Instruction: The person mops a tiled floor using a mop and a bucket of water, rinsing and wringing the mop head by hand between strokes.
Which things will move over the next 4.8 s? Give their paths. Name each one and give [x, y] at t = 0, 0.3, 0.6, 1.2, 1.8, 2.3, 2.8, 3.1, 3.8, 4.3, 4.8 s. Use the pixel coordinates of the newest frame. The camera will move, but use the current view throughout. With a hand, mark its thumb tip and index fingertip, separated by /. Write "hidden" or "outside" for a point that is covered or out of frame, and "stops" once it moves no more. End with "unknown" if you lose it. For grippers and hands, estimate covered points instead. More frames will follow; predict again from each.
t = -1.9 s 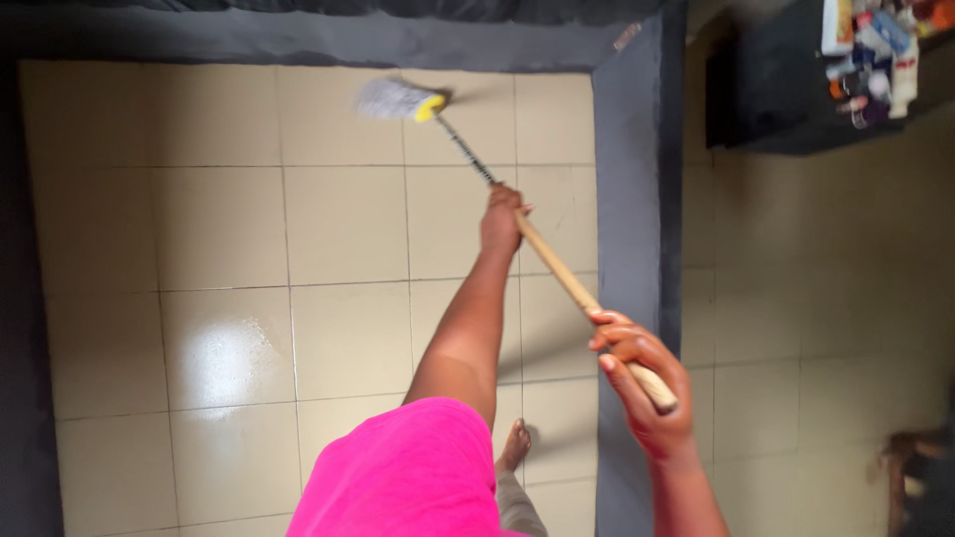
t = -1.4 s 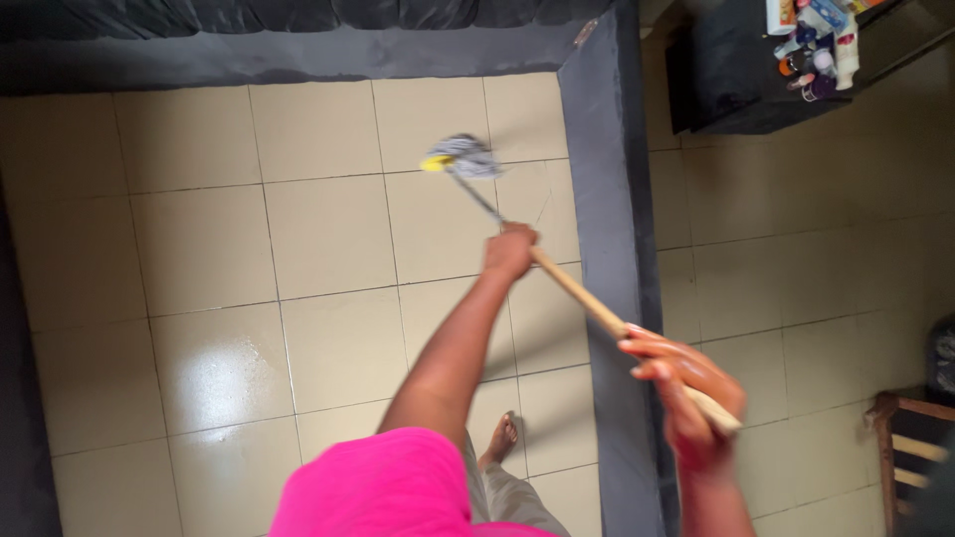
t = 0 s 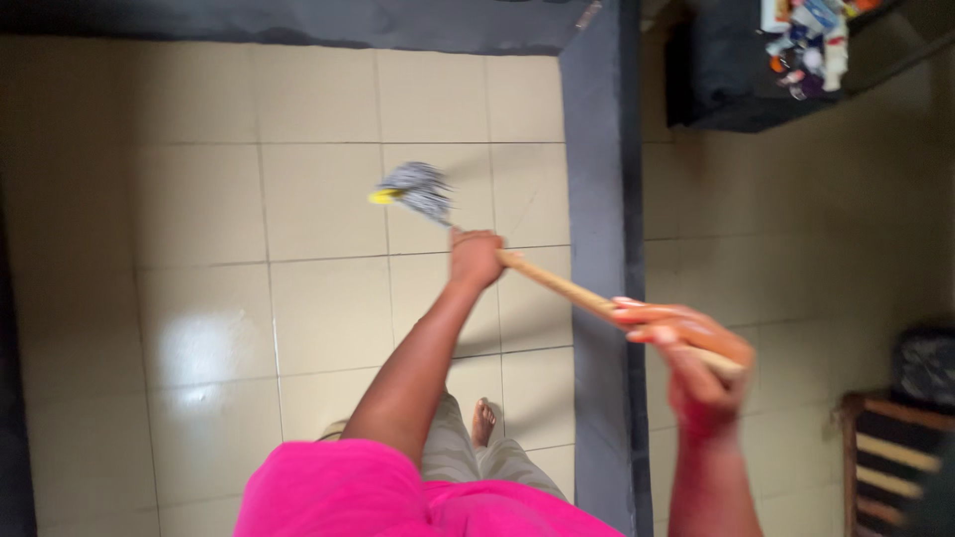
string mop with wooden handle: [507, 258] [407, 319] [503, 359] [553, 472] [119, 442] [59, 527] [103, 496] [165, 517] [429, 522] outside [640, 531]
left hand: [518, 255]/[497, 256] [453, 309]/[429, 300] [538, 330]/[516, 321] [568, 410]/[556, 408] [221, 378]/[200, 381] [157, 427]/[148, 436] [228, 396]/[210, 413] [278, 427]/[257, 439] [481, 444]/[459, 437] [442, 478]/[419, 473] [643, 463]/[630, 441]
right hand: [660, 338]/[637, 340] [523, 416]/[522, 411] [621, 510]/[621, 501] outside [191, 518]/[201, 516] outside outside outside outside outside outside

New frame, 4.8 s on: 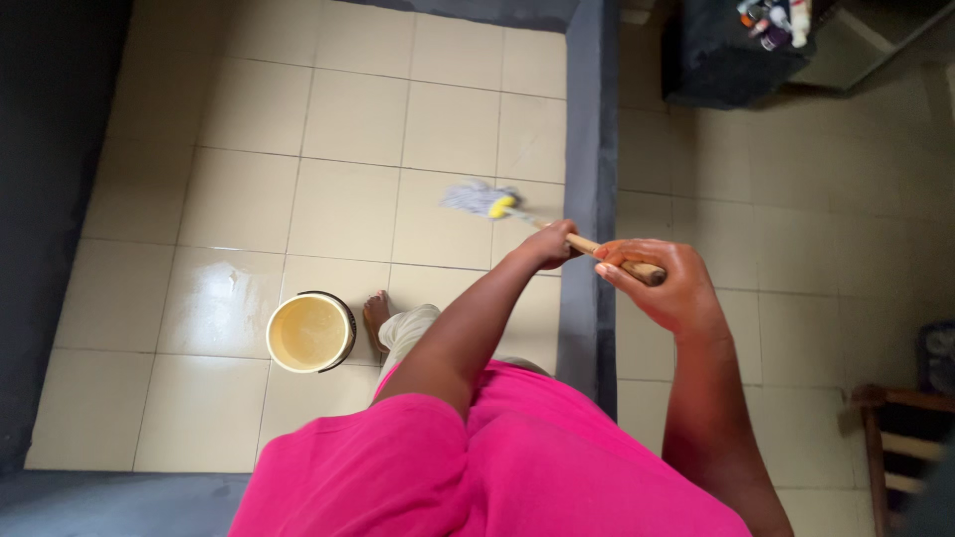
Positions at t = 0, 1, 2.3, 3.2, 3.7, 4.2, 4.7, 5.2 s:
string mop with wooden handle: [555, 233] [432, 254] [214, 202] [279, 286] [213, 228] [234, 260] [306, 289] [434, 341]
left hand: [582, 252]/[574, 236] [482, 255]/[472, 252] [215, 387]/[217, 386] [260, 394]/[265, 395] [256, 364]/[259, 362] [328, 294]/[345, 297] [370, 287]/[376, 285] [355, 352]/[362, 349]
right hand: [603, 267]/[608, 262] [511, 279]/[510, 273] [178, 65]/[233, 106] [274, 267]/[287, 269] [187, 153]/[242, 172] [237, 217]/[270, 221] [295, 299]/[306, 301] [345, 328]/[344, 312]

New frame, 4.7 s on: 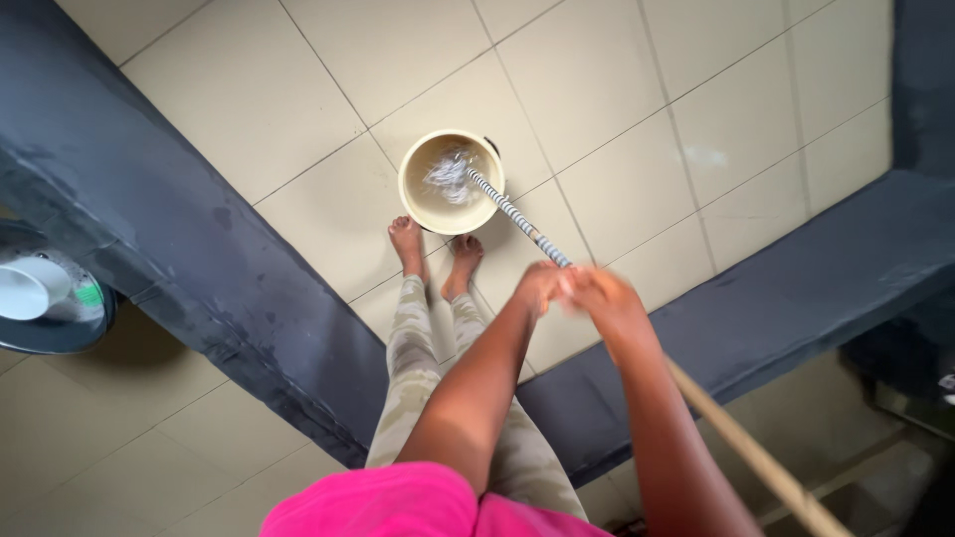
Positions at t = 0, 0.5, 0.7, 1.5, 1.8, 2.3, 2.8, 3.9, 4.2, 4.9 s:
string mop with wooden handle: [589, 286] [559, 362] [559, 366] [538, 356] [538, 367] [518, 363] [525, 362] [548, 385] [558, 390] [565, 402]
left hand: [574, 264]/[577, 265] [487, 286]/[492, 286] [434, 233]/[430, 229] [425, 197]/[453, 214] [460, 198]/[476, 199] [453, 221]/[470, 216] [467, 216]/[479, 206] [500, 235]/[505, 236] [498, 231]/[502, 241] [501, 219]/[508, 224]
right hand: [571, 285]/[567, 284] [485, 230]/[494, 205] [496, 252]/[500, 227] [486, 260]/[489, 226] [499, 274]/[498, 263] [472, 194]/[468, 181] [468, 207]/[444, 197] [433, 214]/[457, 225] [443, 204]/[461, 218] [492, 218]/[516, 174]

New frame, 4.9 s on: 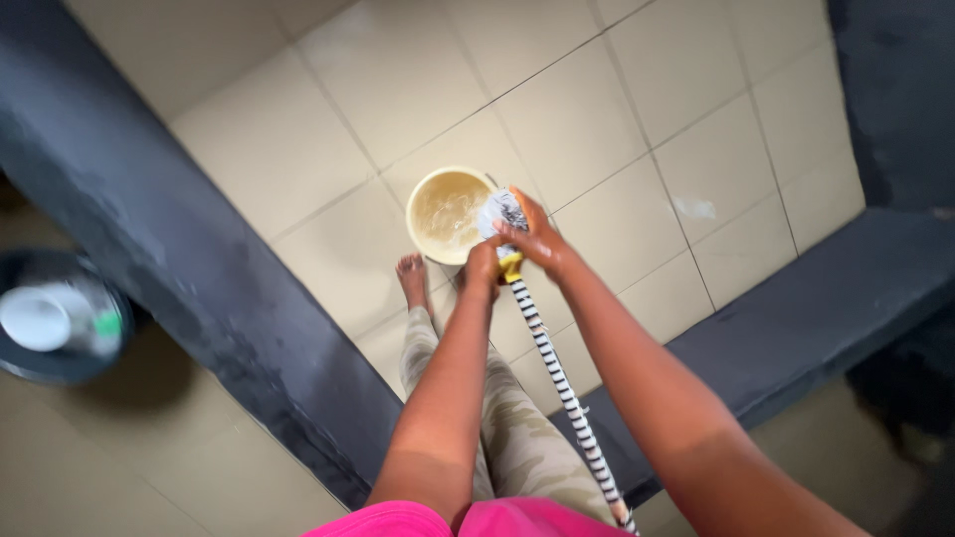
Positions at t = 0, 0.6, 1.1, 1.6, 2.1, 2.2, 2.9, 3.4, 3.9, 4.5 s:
string mop with wooden handle: [575, 410] [607, 368] [722, 486] [711, 442] [804, 386] [819, 383] outside outside outside outside
left hand: [502, 237]/[510, 243] [501, 86]/[495, 96] [627, 152]/[605, 135] [721, 241]/[695, 226] [847, 365]/[823, 351] [835, 369]/[814, 355] [863, 440]/[861, 420] outside outside [927, 243]/[944, 217]
right hand: [494, 227]/[514, 192] [606, 410]/[612, 387] [684, 394]/[683, 424] [702, 409]/[700, 426] [756, 412]/[755, 408] [758, 423]/[751, 419] outside outside outside outside

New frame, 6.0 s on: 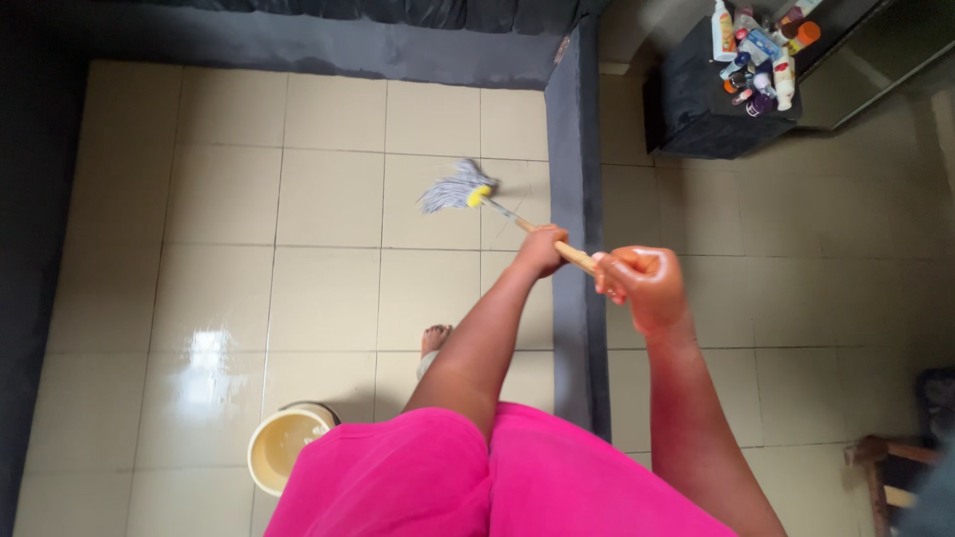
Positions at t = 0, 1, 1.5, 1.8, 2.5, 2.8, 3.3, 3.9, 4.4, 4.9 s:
string mop with wooden handle: [534, 233] [536, 342] [516, 379] [381, 372] [415, 365] [496, 372] [541, 448] [397, 424] [555, 468] [359, 403]
left hand: [580, 256]/[562, 251] [575, 329]/[564, 326] [572, 356]/[552, 356] [446, 363]/[430, 360] [485, 376]/[463, 341] [556, 390]/[529, 350] [595, 439]/[575, 427] [445, 415]/[432, 406] [611, 460]/[610, 443] [418, 391]/[438, 373]
right hand: [599, 258]/[608, 283] [615, 406]/[633, 427] [642, 418]/[665, 461] [471, 424]/[465, 438] [565, 484]/[553, 524] [602, 501]/outside outside [498, 506]/[504, 524] outside [511, 448]/[499, 480]

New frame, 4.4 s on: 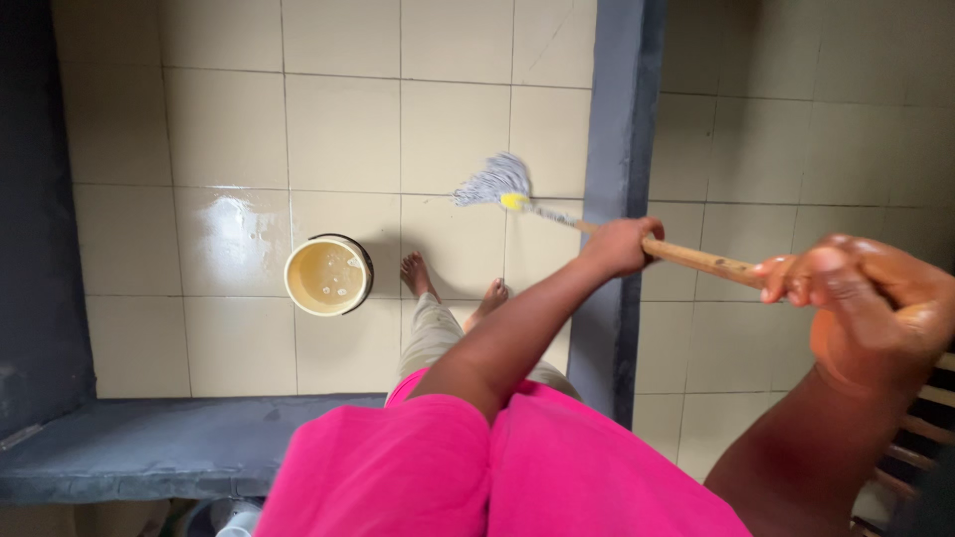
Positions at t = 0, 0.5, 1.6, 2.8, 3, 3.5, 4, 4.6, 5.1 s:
string mop with wooden handle: [604, 234] [394, 179] [157, 84] outside outside outside outside outside outside
left hand: [654, 250]/[655, 236] [452, 189]/[473, 172] [247, 93]/[254, 94] outside outside outside outside outside [11, 29]/[9, 43]
right hand: [833, 249]/[814, 300] [570, 176]/[554, 212] outside outside outside outside outside outside outside

